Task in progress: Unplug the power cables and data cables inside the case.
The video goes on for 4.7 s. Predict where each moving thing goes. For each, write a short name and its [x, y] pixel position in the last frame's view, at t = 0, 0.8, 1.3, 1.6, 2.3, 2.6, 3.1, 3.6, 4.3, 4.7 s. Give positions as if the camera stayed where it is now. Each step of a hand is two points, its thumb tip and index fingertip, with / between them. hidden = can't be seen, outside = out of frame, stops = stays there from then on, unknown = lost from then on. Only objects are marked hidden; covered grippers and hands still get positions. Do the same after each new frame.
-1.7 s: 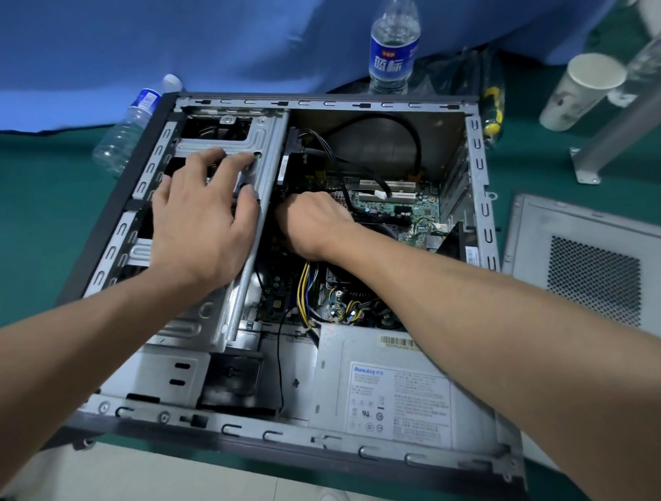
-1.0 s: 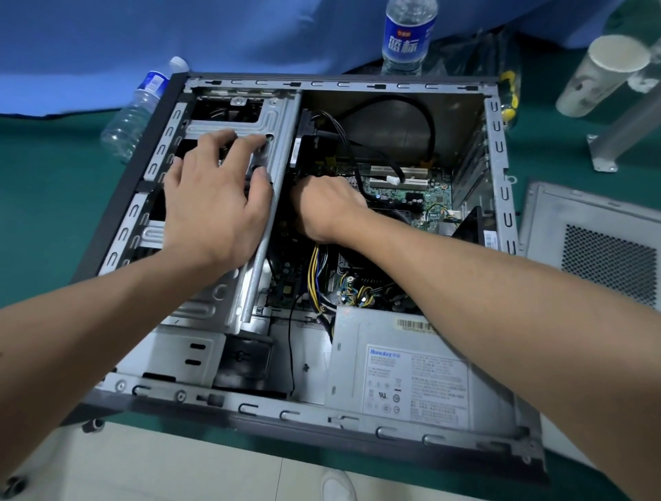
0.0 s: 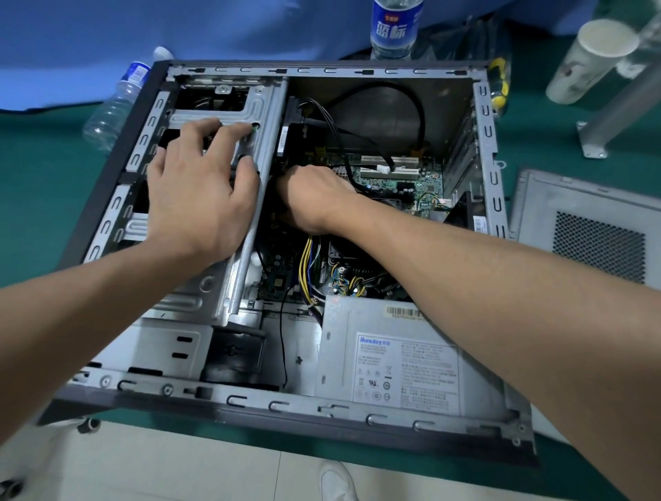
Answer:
yellow and black power cable bundle: [308, 263] [306, 260] [312, 276] [365, 290] [362, 305] [339, 297] [303, 254] [308, 232] [303, 251] [303, 266]
left hand: [243, 153]/[244, 121] [244, 155]/[245, 125] [243, 161]/[243, 128] [243, 160]/[244, 129] [243, 162]/[245, 132] [243, 162]/[243, 133] [244, 164]/[243, 133] stops
right hand: [286, 204]/[286, 194] [283, 197]/[289, 188] [282, 219]/[296, 199] [405, 232]/[395, 212] [426, 254]/[401, 253] [366, 254]/[354, 244] [310, 196]/[310, 206] [358, 199]/[314, 169] [330, 212]/[318, 210] [331, 232]/[310, 218]

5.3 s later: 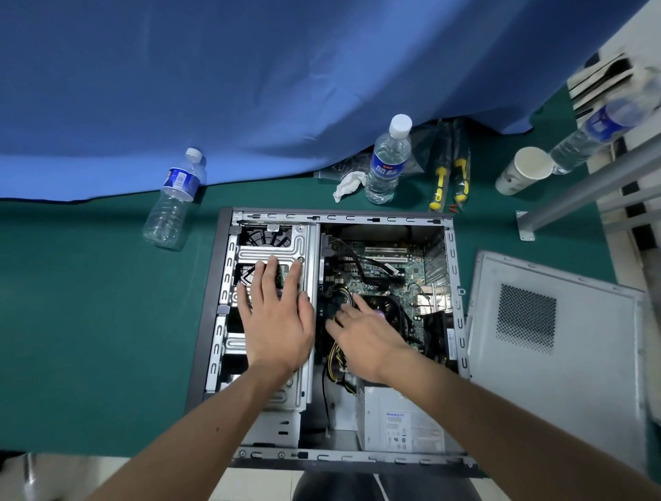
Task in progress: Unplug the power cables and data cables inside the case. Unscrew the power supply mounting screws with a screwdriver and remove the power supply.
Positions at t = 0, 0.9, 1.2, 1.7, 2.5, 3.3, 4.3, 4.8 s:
yellow and black power cable bundle: [334, 356] [344, 339] stops
yellow and green screwdriver: hidden [504, 418] [504, 418] [504, 418] [576, 434] outside outside outside
left hand: [299, 293]/[293, 263] [298, 292]/[293, 264] [312, 303]/[294, 274] [339, 357]/[301, 315] [345, 355]/[305, 323] [423, 387]/[391, 381] [423, 387]/[392, 389] [425, 387]/[394, 390]
right hand: [347, 346]/[331, 314] [436, 313]/[420, 285] [432, 304]/[421, 290] [476, 361]/[472, 347] [513, 414]/[507, 401] [589, 428]/[556, 409] [584, 422]/[550, 405] [585, 421]/[552, 403]

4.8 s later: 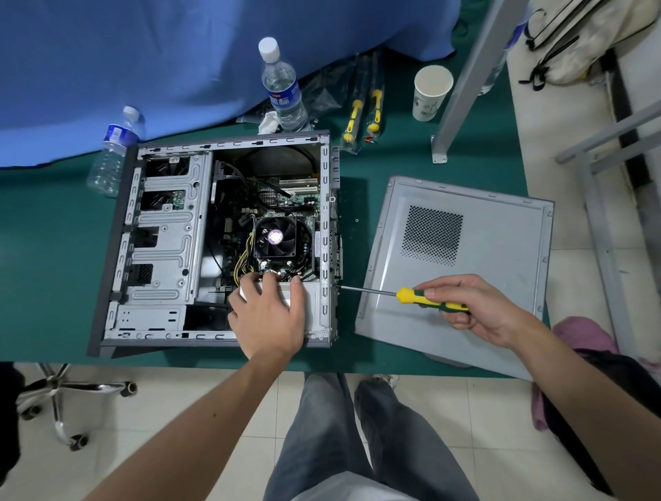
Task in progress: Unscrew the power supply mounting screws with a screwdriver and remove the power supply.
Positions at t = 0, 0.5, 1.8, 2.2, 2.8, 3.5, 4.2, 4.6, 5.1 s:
yellow and green screwdriver: [407, 295] [407, 276] [408, 288] [425, 292] [419, 293] [418, 305] [423, 302] [424, 299] [432, 299]
left hand: [293, 281]/[277, 290] [293, 280]/[277, 290] [292, 281]/[275, 287] [294, 280]/[276, 283] [292, 280]/[283, 282] [331, 293]/[318, 272] [331, 293]/[332, 279] [334, 292]/[333, 283] [341, 288]/[336, 287]
right hand: [426, 298]/[413, 292] [432, 256]/[424, 266] [437, 283]/[438, 272] [436, 288]/[436, 269] [436, 266]/[428, 275] [437, 273]/[429, 275] [437, 281]/[439, 265] [438, 280]/[437, 263] [452, 276]/[450, 264]

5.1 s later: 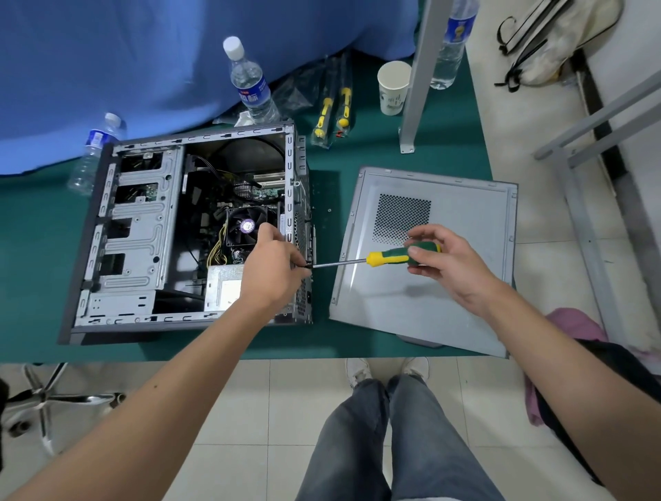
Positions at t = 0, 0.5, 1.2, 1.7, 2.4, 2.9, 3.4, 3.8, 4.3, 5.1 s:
yellow and green screwdriver: [376, 258] [381, 237] [353, 218] [335, 209] [372, 285] [365, 288] [367, 278] [366, 282] [365, 281] [364, 270]
small metal screw: [310, 267] [330, 254] hidden hidden [334, 233] stops
left hand: [306, 267]/[301, 267] [325, 258]/[330, 248] [283, 230]/[279, 217] [286, 228]/[278, 229] [286, 240]/[281, 273] [285, 240]/[284, 278] stops
right hand: [412, 250]/[409, 239] [356, 270]/[356, 260] [336, 237]/[340, 242] [333, 224]/[339, 228] [380, 288]/[376, 283] [374, 289]/[370, 285] [375, 280]/[371, 274] [375, 282]/[369, 276] [374, 283]/[369, 277] [375, 268]/[377, 258]

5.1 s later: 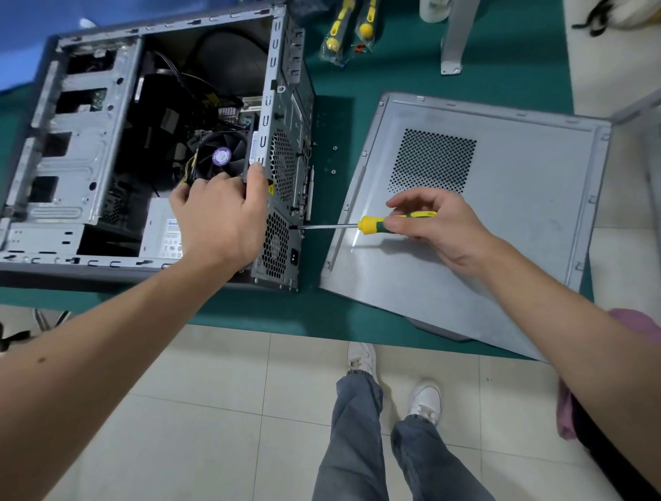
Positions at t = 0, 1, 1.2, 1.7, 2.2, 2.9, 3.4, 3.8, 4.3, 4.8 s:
yellow and green screwdriver: [369, 224] [368, 227] [369, 226] [369, 234] [369, 236] [369, 237] [368, 237] [368, 237] [369, 222] [368, 210]
right hand: [384, 222]/[389, 209] [397, 219]/[400, 218] [400, 209]/[402, 216] [398, 222]/[400, 227] [402, 222]/[398, 234] [398, 234]/[398, 223] [403, 227]/[394, 223] [398, 220]/[392, 227] [397, 225]/[403, 190] [402, 208]/[402, 175]

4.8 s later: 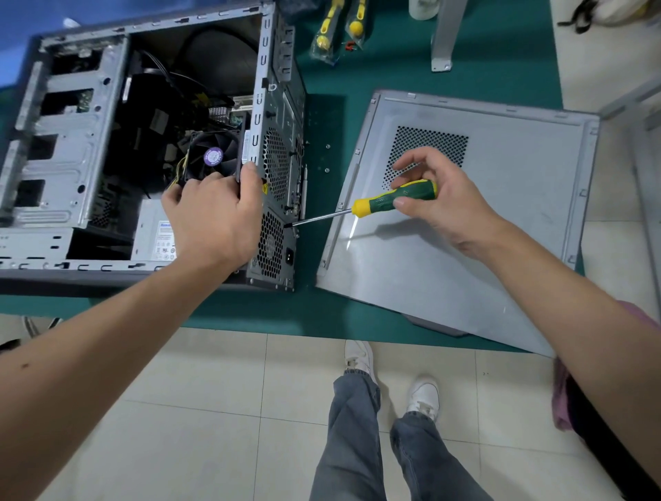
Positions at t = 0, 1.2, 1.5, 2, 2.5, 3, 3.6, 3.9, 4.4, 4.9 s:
yellow and green screwdriver: [362, 208] [363, 208] [362, 205] [362, 205] [362, 206] [363, 221] [365, 219] [330, 214] [310, 213] [297, 210]
right hand: [397, 205]/[396, 172] [391, 198]/[397, 176] [395, 196]/[401, 167] [398, 202]/[399, 161] [389, 202]/[397, 179] [387, 199]/[385, 209] [363, 253]/[359, 245] [298, 234]/[300, 236] [288, 223]/[288, 234] [285, 228]/[290, 233]

